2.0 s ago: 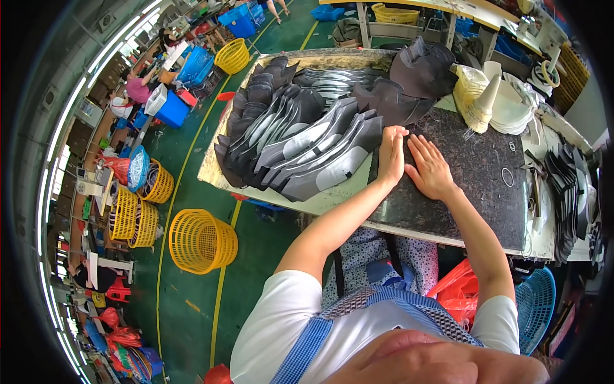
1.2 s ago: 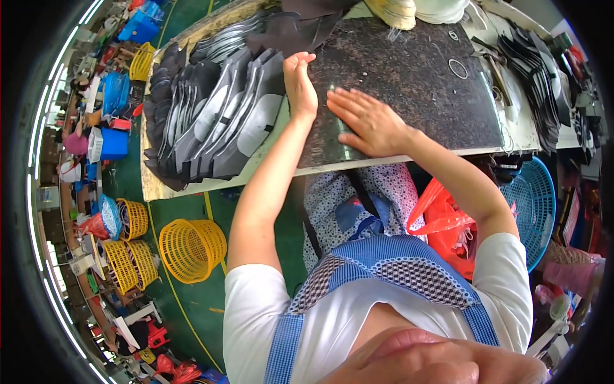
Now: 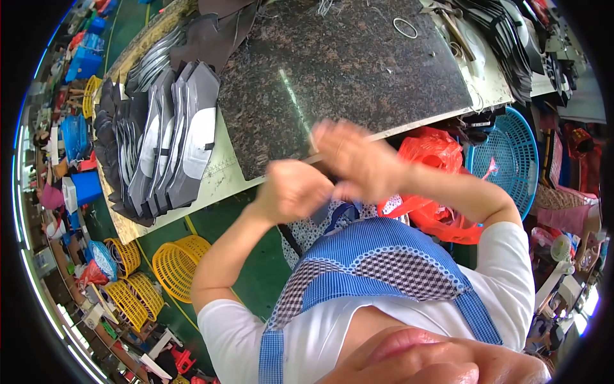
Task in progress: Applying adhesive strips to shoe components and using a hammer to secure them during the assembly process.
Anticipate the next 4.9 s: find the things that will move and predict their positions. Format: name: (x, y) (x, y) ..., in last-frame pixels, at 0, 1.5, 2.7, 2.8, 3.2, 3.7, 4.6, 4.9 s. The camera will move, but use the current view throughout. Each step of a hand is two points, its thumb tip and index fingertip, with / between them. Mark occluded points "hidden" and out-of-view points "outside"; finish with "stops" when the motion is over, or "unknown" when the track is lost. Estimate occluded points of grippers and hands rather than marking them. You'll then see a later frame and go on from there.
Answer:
wooden-handled cobbler's hammer: (454, 31) (454, 31) (454, 31) (454, 31) (453, 29) (453, 26) (443, 16) (408, 38)
left hand: (322, 190)/(321, 188) (323, 40)/(311, 19) (281, 246)/(286, 241) (281, 244)/(286, 239) (302, 219)/(305, 216) (274, 193)/(275, 190) (235, 198)/(269, 176) (183, 198)/(234, 149)
right hand: (342, 186)/(330, 145) (339, 219)/(326, 186) (255, 215)/(250, 200) (249, 207)/(242, 194) (268, 192)/(279, 180) (457, 39)/(466, 37) (435, 28)/(431, 39) (425, 42)/(430, 44)

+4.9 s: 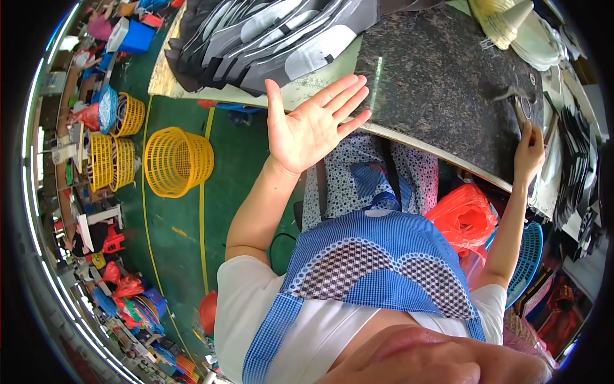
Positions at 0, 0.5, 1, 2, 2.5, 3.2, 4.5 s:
wooden-handled cobbler's hammer: (520, 111) (516, 124) stops
grey shoe upper with white patch: (319, 53) (319, 53) (319, 53) (319, 53) (319, 53) (319, 53) (372, 141)
left hand: (270, 80)/(356, 77) (334, 111)/(404, 157) (314, 173)/(345, 169) (257, 155)/(259, 140) (260, 182)/(267, 166) (348, 86)/(338, 49) (377, 55)/(355, 7)
right hand: (530, 124)/(529, 128) (370, 164)/(367, 149) (299, 157)/(317, 163) (283, 140)/(282, 152) (238, 238)/(203, 214) (446, 138)/(395, 133) (422, 151)/(421, 152)

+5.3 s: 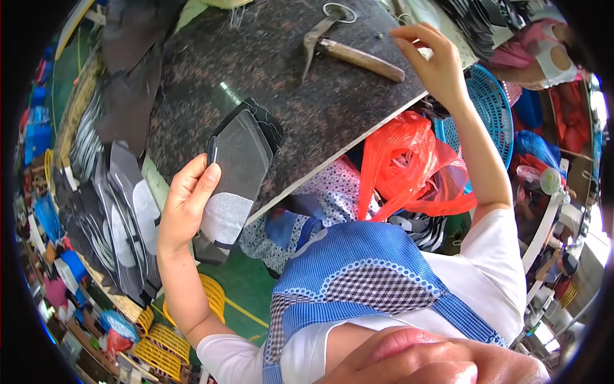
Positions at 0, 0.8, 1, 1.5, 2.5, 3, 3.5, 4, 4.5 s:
wooden-handled cobbler's hammer: (341, 51) (341, 51) (341, 51) (376, 23) (335, 118) (320, 86) (325, 95) (322, 140) (307, 168)
grey shoe upper with white patch: (233, 187) (210, 205) (226, 198) (268, 183) (285, 188) (282, 190) (280, 168) (285, 177) (285, 179)
left hand: (218, 167)/(227, 173) (190, 176)/(197, 170) (208, 170)/(214, 166) (273, 131)/(268, 114) (272, 155)/(271, 136) (267, 169)/(267, 156) (260, 145)/(257, 134) (266, 164)/(262, 148) (253, 184)/(248, 177)
right hand: (400, 43)/(398, 33) (379, 158)/(372, 149) (387, 139)/(403, 139) (373, 53)/(372, 44) (345, 129)/(331, 112) (332, 127)/(318, 111) (327, 113)/(336, 98) (328, 140)/(324, 128) (307, 155)/(307, 143)

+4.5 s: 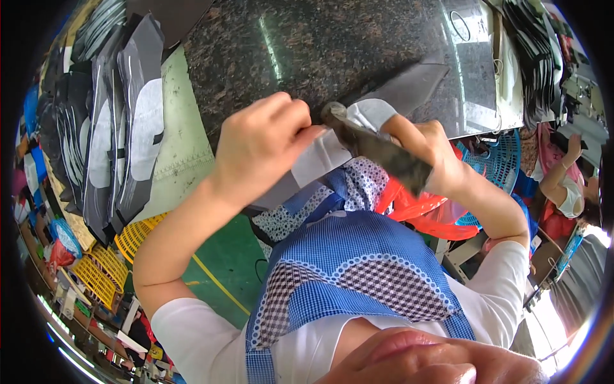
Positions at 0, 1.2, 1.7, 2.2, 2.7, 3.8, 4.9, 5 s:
wooden-handled cobbler's hammer: (380, 148) (385, 67) (383, 104) (381, 119) (479, 50) (471, 49) (421, 77) (426, 69)
grey shoe upper with white patch: (334, 144) (359, 107) (358, 99) (357, 94) (367, 87) (259, 3) stops
grey shoe upper with white patch: (146, 134) (146, 134) (146, 134) (146, 134) (146, 134) (100, 130) (337, 154) (341, 151)
left hand: (301, 135)/(301, 125) (290, 144)/(297, 126) (284, 150)/(277, 135) (279, 153)/(273, 146) (326, 136)/(313, 90) (138, 148)/(113, 146) (354, 95)/(365, 77) (356, 99)/(367, 82)
right hand: (388, 136)/(392, 124) (378, 110)/(377, 96) (361, 139)/(364, 122) (352, 146)/(352, 130) (462, 59)/(454, 81) (460, 56)/(455, 68) (430, 107)/(445, 101) (431, 96)/(445, 88)

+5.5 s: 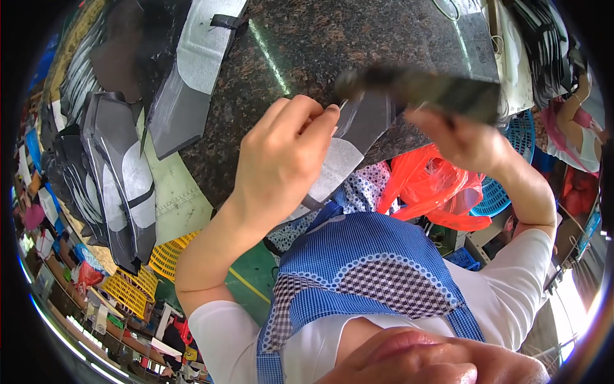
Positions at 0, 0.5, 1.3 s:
wooden-handled cobbler's hammer: (427, 96) (404, 112) (396, 112)
grey shoe upper with white patch: (329, 173) (321, 182) (338, 145)
left hand: (325, 132)/(332, 115) (317, 149)/(318, 134) (319, 137)/(324, 120)
right hand: (417, 114)/(419, 94) (407, 137)/(400, 116) (396, 126)/(403, 110)

